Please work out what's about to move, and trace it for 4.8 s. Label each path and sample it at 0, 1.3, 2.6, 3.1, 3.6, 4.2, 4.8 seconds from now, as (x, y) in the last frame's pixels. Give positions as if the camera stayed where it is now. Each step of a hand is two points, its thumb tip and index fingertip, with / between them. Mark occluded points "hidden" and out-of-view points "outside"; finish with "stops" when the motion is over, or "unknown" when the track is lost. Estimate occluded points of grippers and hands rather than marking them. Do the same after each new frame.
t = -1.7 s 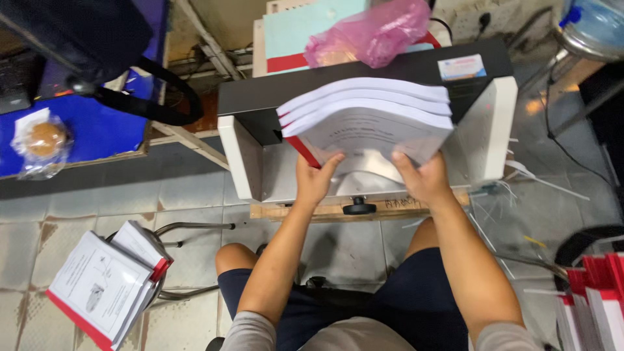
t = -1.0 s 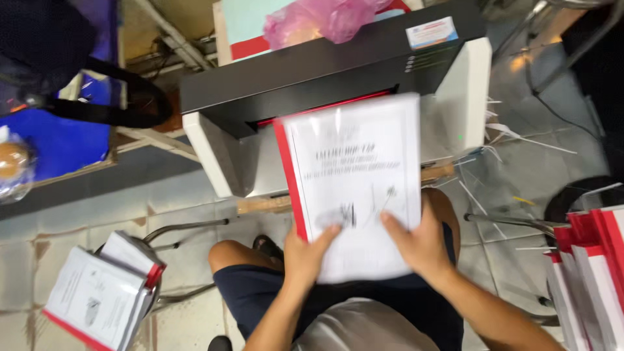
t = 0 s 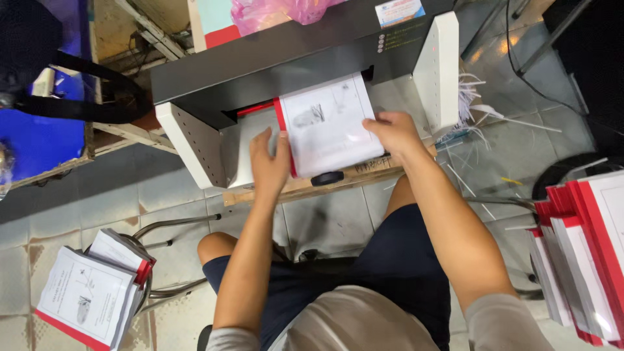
stack of white booklets with red spines: (328, 119) (323, 85) (319, 73) (317, 75) stops
left hand: (286, 133)/(270, 128) (290, 109)/(281, 100) (286, 82)/(278, 88) (276, 112)/(262, 107) (257, 182)/(212, 174) (253, 178)/(211, 175) (253, 178)/(212, 176)
right hand: (364, 119)/(367, 116) (358, 92)/(374, 86) (355, 64)/(379, 81) (380, 91)/(394, 91) (397, 148)/(450, 125) (397, 143)/(450, 131) (398, 142)/(452, 131)

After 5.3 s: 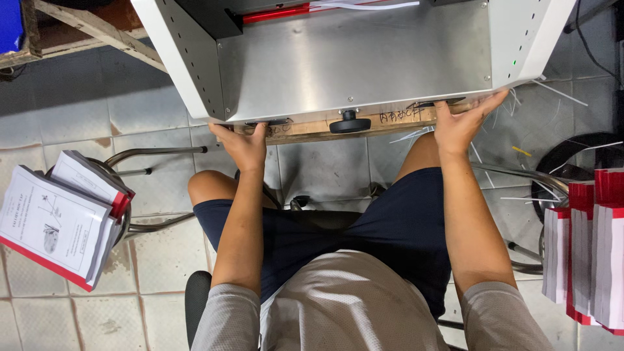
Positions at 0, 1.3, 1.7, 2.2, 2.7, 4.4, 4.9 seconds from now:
left hand: (264, 122)/(215, 113) (270, 121)/(222, 111) (265, 121)/(221, 111) (267, 125)/(221, 110) (268, 127)/(220, 110) (348, 11)/(340, 18) (299, 36)/(287, 26)
right hand: (437, 100)/(506, 93) (438, 100)/(505, 72) (438, 100)/(501, 73) (439, 101)/(504, 76) (439, 103)/(502, 79) (384, 2)/(384, 8) (340, 50)/(345, 17)

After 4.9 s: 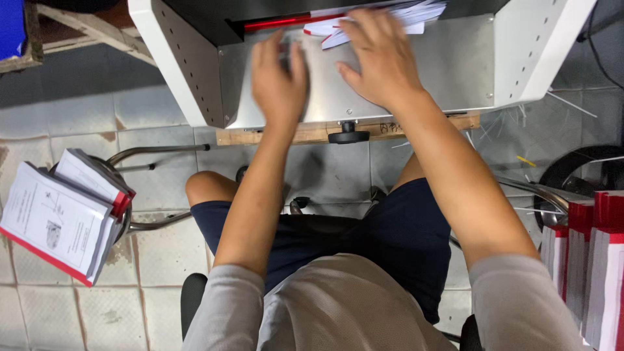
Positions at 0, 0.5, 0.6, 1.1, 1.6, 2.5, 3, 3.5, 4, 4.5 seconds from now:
stack of white booklets with red spines: (336, 11) (336, 11) (336, 11) (336, 11) (336, 11) (340, 14) (352, 69) (363, 192) outside outside
bunch of white paper trimmings: (375, 24) (405, 60) (435, 67) (616, 130) hidden hidden hidden hidden hidden hidden
left hand: (297, 46)/(284, 34) (281, 55)/(282, 49) (285, 54)/(286, 48) (307, 46)/(303, 41) (323, 48)/(297, 35) (308, 30)/(298, 37) (290, 121)/(286, 118) (304, 229)/(310, 200) outside (513, 235)/(522, 207)
right hand: (341, 60)/(346, 27) (371, 116)/(376, 85) (395, 128)/(408, 103) outside outside (378, 24)/(381, 11) (409, 116)/(409, 111) (424, 253)/(427, 244) outside outside

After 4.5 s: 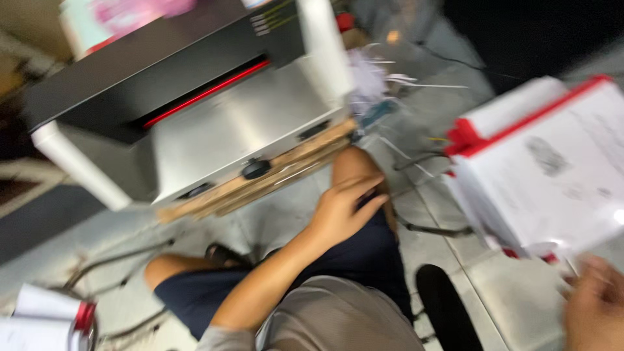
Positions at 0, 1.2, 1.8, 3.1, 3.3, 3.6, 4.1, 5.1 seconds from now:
stack of white booklets with red spines: (39, 336) outside outside (200, 92) (216, 78) (215, 83) (229, 84) (266, 146)
left hand: (382, 200)/(381, 177) outside outside (188, 155)/(139, 133) (194, 136)/(157, 121) (193, 144)/(160, 125) (205, 143)/(192, 127) (242, 190)/(251, 192)
right hand: (580, 259)/(564, 267) outside/(78, 337) (77, 334)/(71, 332) (226, 91)/(219, 63) (222, 87)/(219, 61) (242, 102)/(242, 67) (251, 108)/(254, 69) (286, 144)/(292, 139)

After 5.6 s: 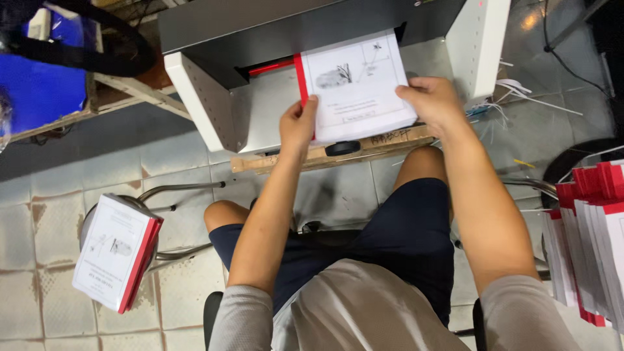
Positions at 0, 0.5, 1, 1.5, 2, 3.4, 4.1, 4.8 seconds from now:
stack of white booklets with red spines: (355, 83) (347, 79) (352, 62) (349, 48) (352, 48) hidden hidden hidden
left hand: (314, 96)/(316, 102) (323, 145)/(301, 116) (319, 99)/(306, 83) (316, 56)/(300, 66) (320, 58)/(304, 63) (268, 145)/(225, 140) stops
right hand: (399, 89)/(401, 83) (391, 113)/(411, 90) (393, 85)/(407, 70) (385, 46)/(406, 62) (390, 56)/(403, 60) (422, 126)/(478, 111) stops

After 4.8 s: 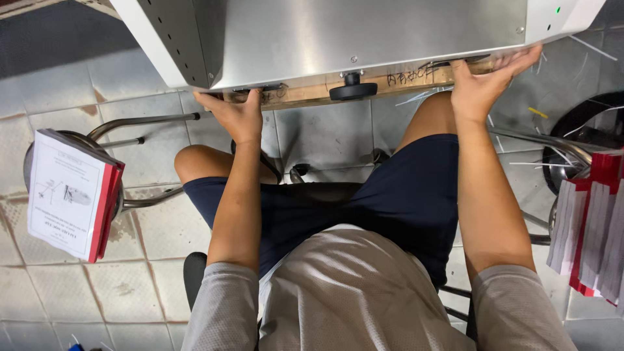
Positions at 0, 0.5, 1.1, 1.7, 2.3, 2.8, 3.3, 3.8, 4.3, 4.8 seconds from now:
left hand: (255, 88)/(199, 80) (257, 88)/(200, 79) (258, 87)/(200, 79) (258, 89)/(200, 81) (261, 88)/(203, 80) (264, 91)/(204, 79) (266, 94)/(204, 77) (264, 95)/(205, 78) (265, 98)/(207, 80) (348, 167)/(343, 147)
right hand: (456, 68)/(534, 50) (453, 67)/(531, 47) (453, 66)/(532, 48) (451, 62)/(529, 48) (444, 59)/(525, 38) (447, 65)/(524, 29) (450, 65)/(524, 28) (451, 65)/(525, 28) (453, 70)/(528, 34) (348, 7)/outside

